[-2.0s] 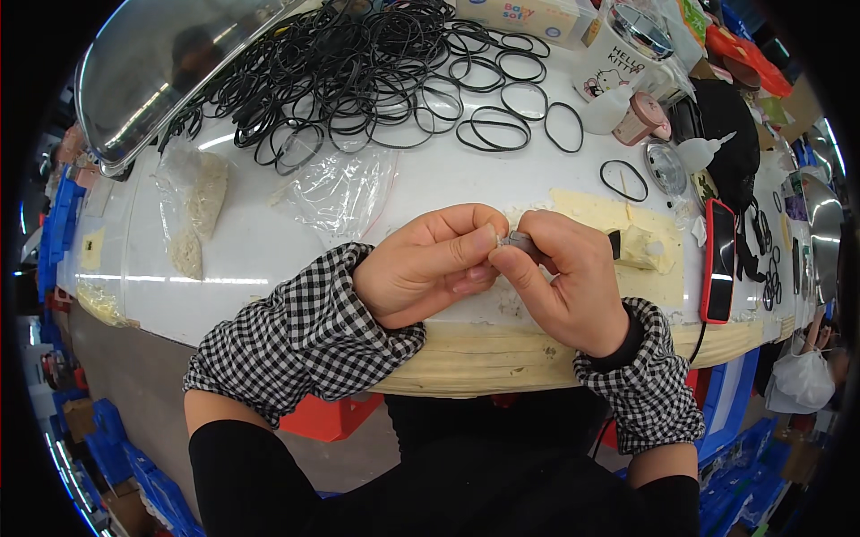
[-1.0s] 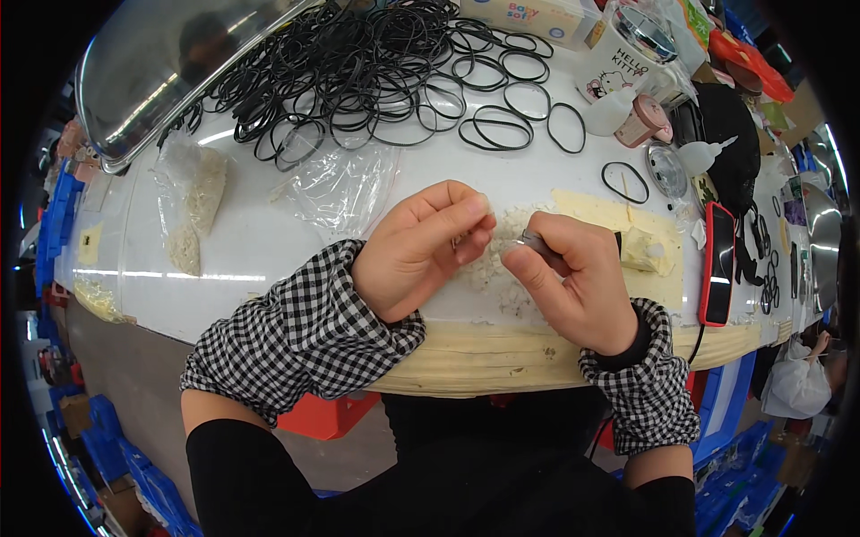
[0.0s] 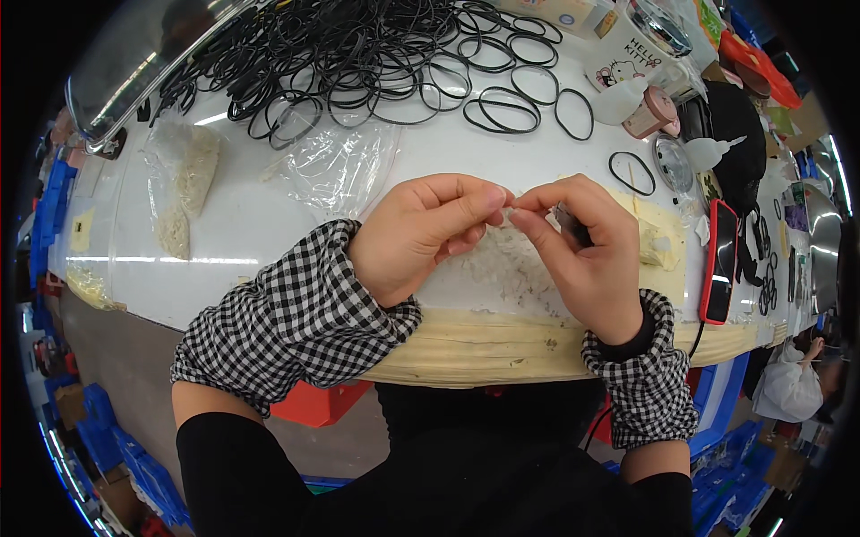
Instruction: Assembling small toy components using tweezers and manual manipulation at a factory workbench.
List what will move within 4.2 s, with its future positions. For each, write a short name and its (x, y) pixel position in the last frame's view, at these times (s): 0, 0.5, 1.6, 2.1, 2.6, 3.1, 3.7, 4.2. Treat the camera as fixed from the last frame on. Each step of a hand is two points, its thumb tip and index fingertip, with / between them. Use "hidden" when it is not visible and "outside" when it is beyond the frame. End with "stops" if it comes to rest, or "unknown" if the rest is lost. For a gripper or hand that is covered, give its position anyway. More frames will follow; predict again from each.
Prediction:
tiny translucent plastic part: (508, 209) (512, 213) (512, 205) (512, 214) (519, 225) (516, 212) (509, 206) (509, 209)
left hand: (487, 190)/(509, 202) (494, 203)/(513, 218) (494, 204)/(503, 212) (506, 215)/(510, 225) (507, 219)/(511, 229) (499, 209)/(507, 218) (493, 207)/(504, 217) (493, 204)/(506, 216)

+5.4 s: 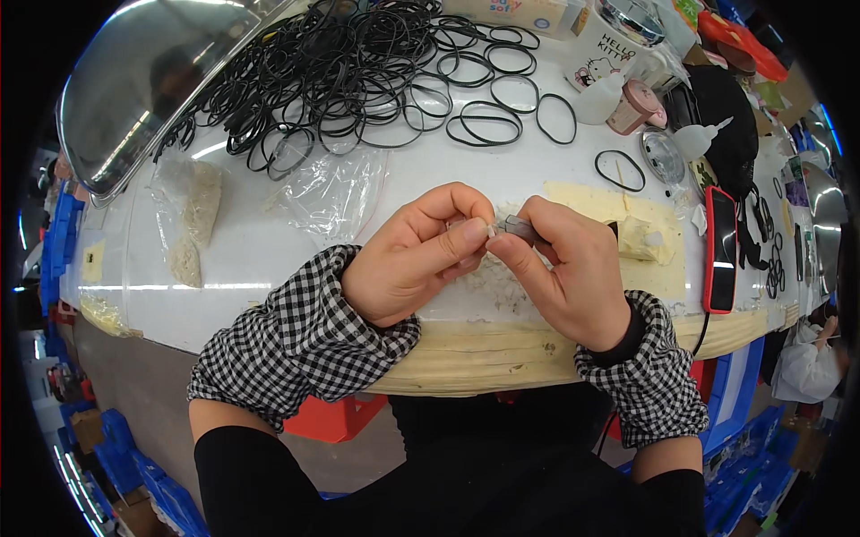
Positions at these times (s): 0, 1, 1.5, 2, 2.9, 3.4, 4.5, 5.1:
small metal blade tool: (521, 230) (521, 238) (519, 239) (544, 230) (536, 254) (537, 274) (513, 237) (515, 260)
left hand: (476, 221)/(489, 226) (481, 230)/(491, 240) (480, 231)/(492, 241) (478, 223)/(489, 240) (467, 210)/(489, 230) (474, 212)/(505, 231) (475, 224)/(503, 248) (474, 213)/(493, 236)
right hand: (488, 244)/(530, 246) (489, 257)/(536, 261) (487, 258)/(534, 262) (501, 248)/(524, 239) (523, 240)/(501, 208) (512, 240)/(502, 213) (479, 255)/(520, 255) (481, 278)/(524, 273)

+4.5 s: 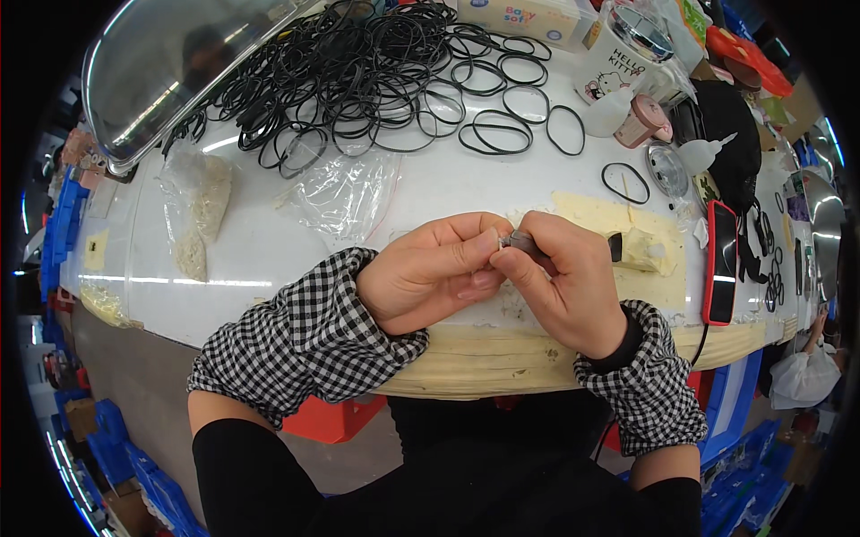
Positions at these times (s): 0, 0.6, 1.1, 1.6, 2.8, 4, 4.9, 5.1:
small metal blade tool: (521, 243) (523, 266) (535, 242) (525, 255) (580, 242) (560, 247) (526, 237) (527, 237)
left hand: (487, 229)/(512, 254) (486, 218)/(502, 241) (469, 204)/(480, 217) (463, 202)/(472, 203) (489, 226)/(509, 237) (494, 228)/(500, 239) (490, 223)/(499, 254) (490, 222)/(498, 255)
right hand: (489, 259)/(527, 261) (490, 282)/(531, 279) (518, 249)/(530, 233) (515, 261)/(520, 249) (520, 244)/(518, 223) (510, 255)/(524, 248) (499, 251)/(546, 249) (500, 250)/(548, 249)

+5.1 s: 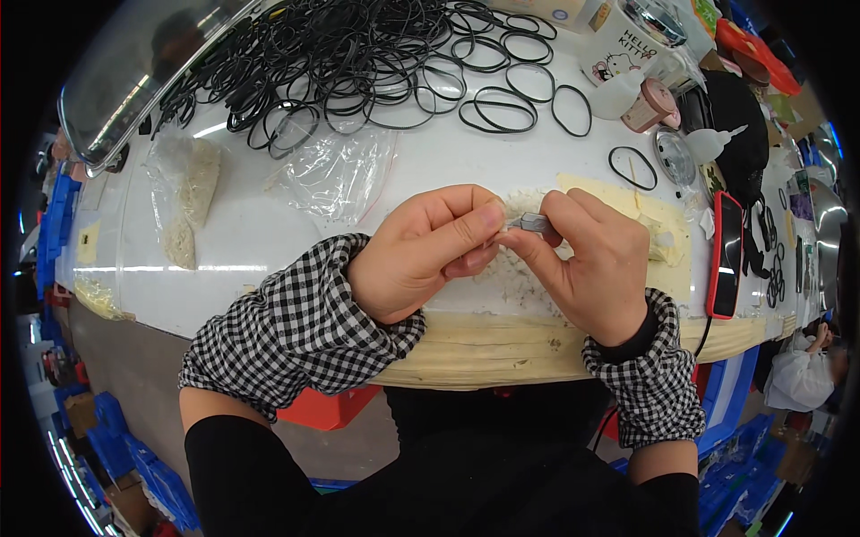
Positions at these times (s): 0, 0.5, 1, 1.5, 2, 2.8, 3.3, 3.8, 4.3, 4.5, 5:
small metal blade tool: (532, 222) (534, 222) (533, 227) (532, 231) (532, 232) (547, 244) (526, 292) (575, 235) (570, 224) stops
handful of small plastic parts: hidden hidden hidden hidden hidden hidden (478, 247) (462, 235) (447, 224) (446, 215) (447, 214)
left hand: (494, 205)/(502, 239) (496, 206)/(499, 237) (497, 208)/(498, 237) (494, 207)/(500, 241) (495, 214)/(501, 239) (484, 205)/(495, 238) (482, 199)/(496, 219) (488, 211)/(511, 225) (497, 217)/(513, 229) (491, 211)/(506, 219) (492, 208)/(502, 213)
right hand: (504, 234)/(554, 234) (506, 235)/(558, 237) (507, 238)/(558, 239) (504, 244)/(555, 244) (504, 246)/(556, 245) (505, 264)/(543, 247) (523, 244)/(517, 223) (536, 235)/(523, 209) (521, 235)/(523, 220) (526, 230)/(526, 217) (526, 225)/(528, 208)

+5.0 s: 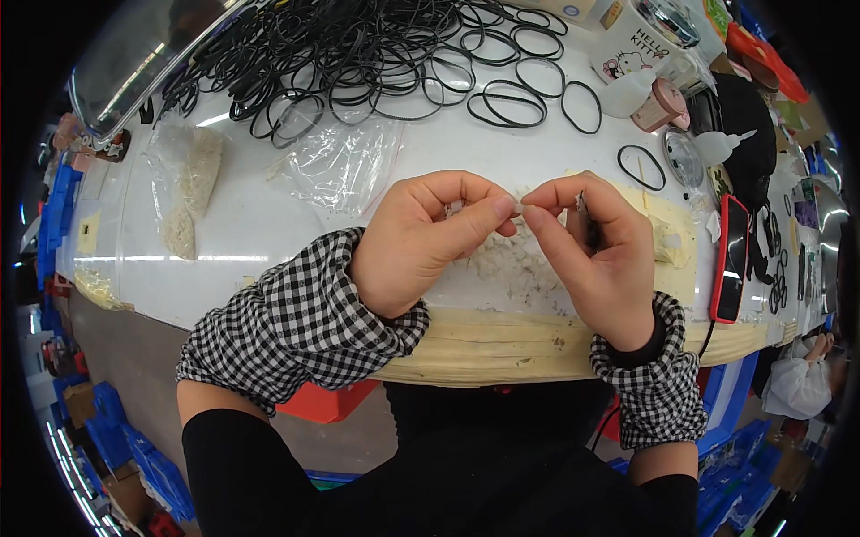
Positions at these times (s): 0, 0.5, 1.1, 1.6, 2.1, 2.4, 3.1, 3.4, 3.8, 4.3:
small metal blade tool: (586, 220) (594, 225) (579, 233) (539, 220) (537, 222) (535, 226) (539, 227) (538, 227) (540, 227) (557, 227)
tiny translucent plastic part: (519, 207) (522, 207) (517, 209) (514, 219) (513, 222) (514, 224) (517, 224) (517, 227) (517, 230) (513, 210)
left hand: (500, 203)/(510, 209) (496, 204)/(516, 216) (496, 200)/(513, 210) (500, 208)/(515, 222) (502, 214)/(516, 223) (500, 216)/(516, 224) (500, 217)/(513, 230) unknown
right hand: (534, 221)/(537, 204) (532, 222)/(531, 198) (532, 230)/(532, 195) (505, 237)/(550, 237) (506, 239)/(546, 236) (506, 242)/(545, 241) (505, 248)/(550, 243) (505, 247)/(545, 243) (507, 244)/(553, 245) (515, 244)/(571, 249)

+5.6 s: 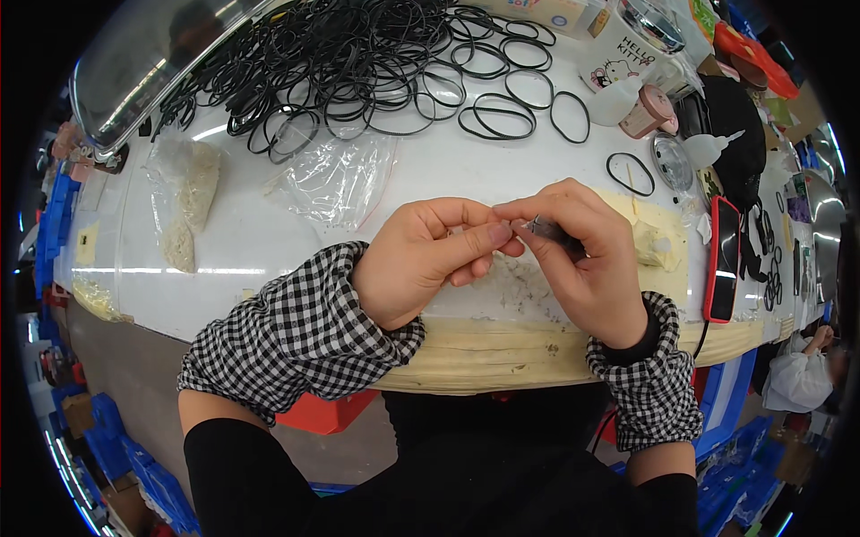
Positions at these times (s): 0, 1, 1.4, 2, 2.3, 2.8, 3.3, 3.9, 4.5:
small metal blade tool: (551, 231) (569, 237) (568, 243) (578, 250) (570, 248) (558, 248) (527, 223) (522, 228) (520, 231)
left hand: (497, 224)/(514, 236) (491, 215)/(512, 225) (488, 216)/(505, 229) (492, 215)/(509, 233) (493, 215)/(507, 237) (490, 216)/(510, 239) (478, 200)/(520, 226) (484, 204)/(508, 240) (485, 209)/(507, 242)
right hand: (536, 230)/(515, 208) (543, 236)/(525, 210) (535, 240)/(515, 205) (546, 242)/(519, 213) (540, 239)/(527, 222) (517, 246)/(525, 234) (489, 240)/(540, 235) (494, 239)/(535, 240) (491, 243)/(535, 242)

